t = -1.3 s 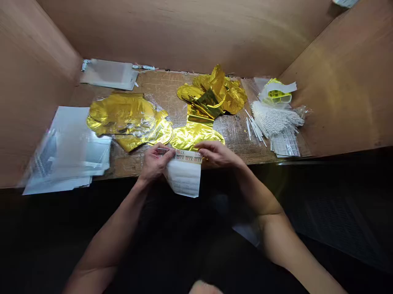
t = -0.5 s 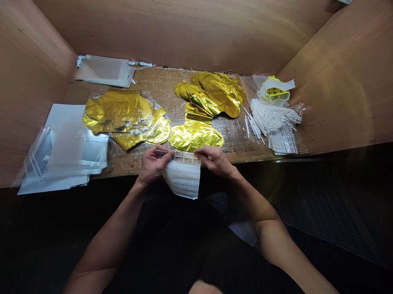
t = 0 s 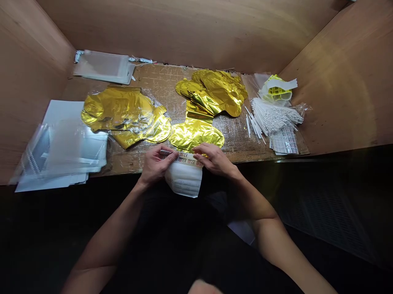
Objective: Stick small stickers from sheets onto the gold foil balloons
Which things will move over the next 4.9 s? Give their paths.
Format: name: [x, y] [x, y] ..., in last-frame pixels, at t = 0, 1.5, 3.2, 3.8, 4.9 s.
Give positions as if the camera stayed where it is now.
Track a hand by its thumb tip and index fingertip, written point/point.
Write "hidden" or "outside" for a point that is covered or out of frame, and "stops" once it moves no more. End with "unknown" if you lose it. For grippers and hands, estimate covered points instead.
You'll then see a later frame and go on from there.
white sticker sheet: [185, 175] [192, 180] [190, 176] [191, 179] [193, 175]
gold foil balloon: [196, 131] [196, 131] [216, 96] [211, 102] [211, 102]
left hand: [178, 154]/[174, 154] [186, 152]/[182, 160] [186, 156]/[190, 159] [179, 147]/[179, 160] [193, 168]/[198, 162]
right hand: [194, 156]/[191, 154] [188, 156]/[190, 158] [232, 91]/[229, 99] [194, 158]/[188, 157] [194, 147]/[197, 148]

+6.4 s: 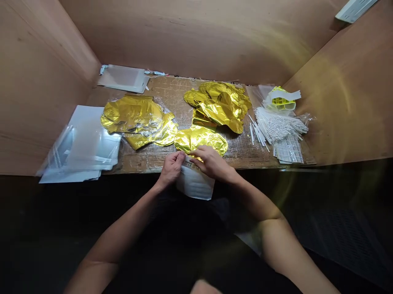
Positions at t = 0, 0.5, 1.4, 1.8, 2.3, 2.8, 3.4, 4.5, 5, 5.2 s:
white sticker sheet: [196, 180] [193, 171] hidden hidden [197, 169] [191, 164] [193, 170] [186, 175] [186, 190] [195, 181]
gold foil balloon: [201, 139] [201, 139] [199, 139] [197, 136] [217, 104] stops
left hand: [185, 151]/[185, 163] [194, 161]/[194, 160] [192, 173]/[198, 173] [192, 172]/[198, 172] [188, 161]/[187, 162] [186, 151]/[186, 143] [196, 155]/[194, 159] [192, 154]/[187, 162] [194, 173]/[197, 174] [193, 175]/[196, 174]
right hand: [190, 159]/[190, 158] [191, 158]/[193, 163] [202, 153]/[203, 156] [196, 149]/[202, 153] [246, 89]/[243, 100] [199, 156]/[199, 156] [199, 157]/[197, 159] [198, 159]/[195, 160] [198, 152]/[199, 154] [201, 149]/[203, 149]

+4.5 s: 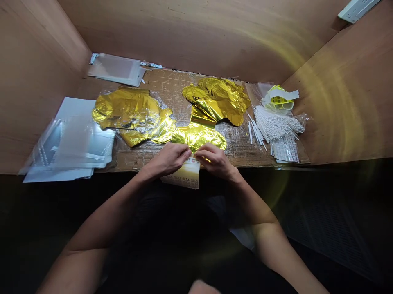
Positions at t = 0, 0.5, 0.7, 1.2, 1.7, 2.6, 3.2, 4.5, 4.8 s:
white sticker sheet: [185, 173] [184, 188] [193, 179] [192, 179] [190, 170] [186, 176] [186, 172] [191, 174] [190, 169]
gold foil balloon: [200, 136] [198, 136] [195, 137] [218, 113] [219, 100] [219, 100] [219, 100] hidden hidden
gold foil balloon: hidden hidden hidden [202, 136] [202, 136] [202, 136] [202, 136] hidden [217, 98]
left hand: [191, 152]/[185, 160] [192, 171]/[195, 172] [191, 173]/[194, 172] [192, 171]/[192, 173] [190, 160]/[189, 151] [189, 153]/[184, 158] [188, 155]/[183, 160] [189, 162]/[186, 165] [186, 155]/[182, 160]
right hand: [197, 158]/[194, 158] [196, 150]/[198, 152] [199, 147]/[201, 147] [226, 108]/[227, 115] [198, 161]/[197, 154] [203, 156]/[206, 163] [201, 158]/[197, 160] unknown

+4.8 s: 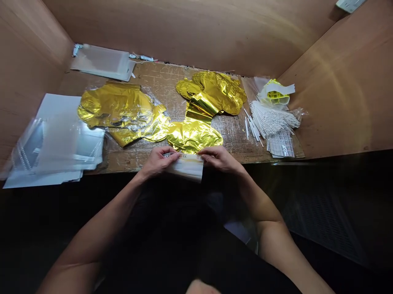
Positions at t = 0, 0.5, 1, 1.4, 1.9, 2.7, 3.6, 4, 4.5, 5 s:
white sticker sheet: [186, 167] [184, 174] [188, 184] [188, 184] [188, 167] [180, 168] [178, 166] [192, 173] [193, 176] [184, 164]
gold foil balloon: [195, 134] [195, 134] [190, 135] [190, 136] [211, 96] [211, 96] [211, 96] [211, 96] [211, 96] hidden
gold foil balloon: hidden hidden hidden hidden [190, 136] [190, 136] [190, 136] [190, 135] [191, 139] [212, 94]
left hand: [181, 154]/[178, 158] [181, 157]/[177, 161] [187, 172]/[187, 174] [188, 172]/[185, 174] [183, 157]/[181, 161] [181, 153]/[178, 161] [179, 153]/[177, 160] [187, 167]/[190, 166] [188, 169]/[188, 171] [183, 153]/[182, 157]
right hand: [201, 156]/[197, 157] [202, 156]/[201, 158] [195, 142]/[197, 143] [194, 140]/[198, 145] [203, 130]/[204, 131] [189, 159]/[186, 159] [189, 156]/[188, 157] [193, 142]/[198, 145] [202, 127]/[207, 131] [190, 159]/[190, 158]

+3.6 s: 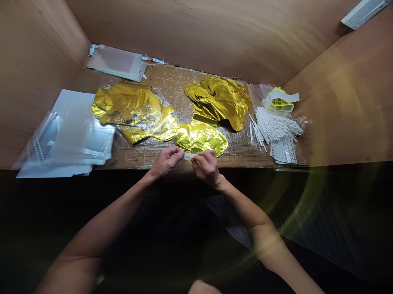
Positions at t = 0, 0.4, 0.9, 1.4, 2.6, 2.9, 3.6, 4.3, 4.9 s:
white sticker sheet: [184, 166] [197, 174] [197, 176] [190, 164] [189, 168] [190, 170] [192, 175] [196, 172] [187, 166]
gold foil balloon: [201, 136] [198, 136] [200, 140] [225, 98] [225, 98] [225, 98] [225, 98] hidden hidden
gold foil balloon: hidden hidden hidden [202, 136] [202, 136] [202, 136] [199, 135] [227, 96] [222, 99]
left hand: [186, 153]/[183, 160] [192, 167]/[194, 167] [193, 169]/[192, 171] [189, 153]/[187, 157] [188, 150]/[185, 158] [185, 149]/[183, 157] [194, 169]/[196, 168] [192, 162]/[194, 162] [185, 152]/[185, 160]
right hand: [195, 157]/[194, 158] [199, 143]/[203, 146] [208, 129]/[213, 133] [196, 160]/[195, 159] [192, 156]/[189, 155] [193, 155]/[189, 152] [198, 148]/[201, 150] [240, 101]/[237, 113] [190, 156]/[189, 158]

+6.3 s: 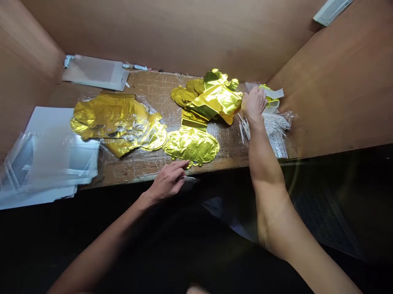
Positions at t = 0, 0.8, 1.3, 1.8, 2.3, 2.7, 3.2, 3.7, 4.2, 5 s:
white sticker sheet: [187, 181] [179, 180] [188, 185] [187, 190] [189, 189] [189, 189] [188, 191] [187, 192] [188, 192] [188, 179]
gold foil balloon: [215, 96] [208, 117] [208, 117] [208, 117] [208, 117] [208, 117] [208, 117] [208, 117] [208, 117] hidden
gold foil balloon: [192, 143] [192, 143] [192, 143] [192, 143] [192, 143] [192, 143] [192, 143] [192, 143] [187, 142] [210, 101]
left hand: [182, 178]/[185, 179] [165, 165]/[179, 161] [180, 168]/[180, 166] [181, 163]/[179, 169] [180, 165]/[179, 169] [180, 164]/[179, 168] [180, 164]/[179, 168] [187, 174]/[185, 176] [189, 178]/[187, 183] [177, 159]/[174, 165]
right hand: [238, 93]/[235, 98] [186, 201]/[184, 204] [190, 168]/[187, 169] [186, 169]/[183, 167] [187, 168]/[186, 170] [187, 168]/[183, 167] [188, 172]/[180, 169] [194, 154]/[194, 156] [189, 155]/[192, 155] [238, 100]/[236, 102]

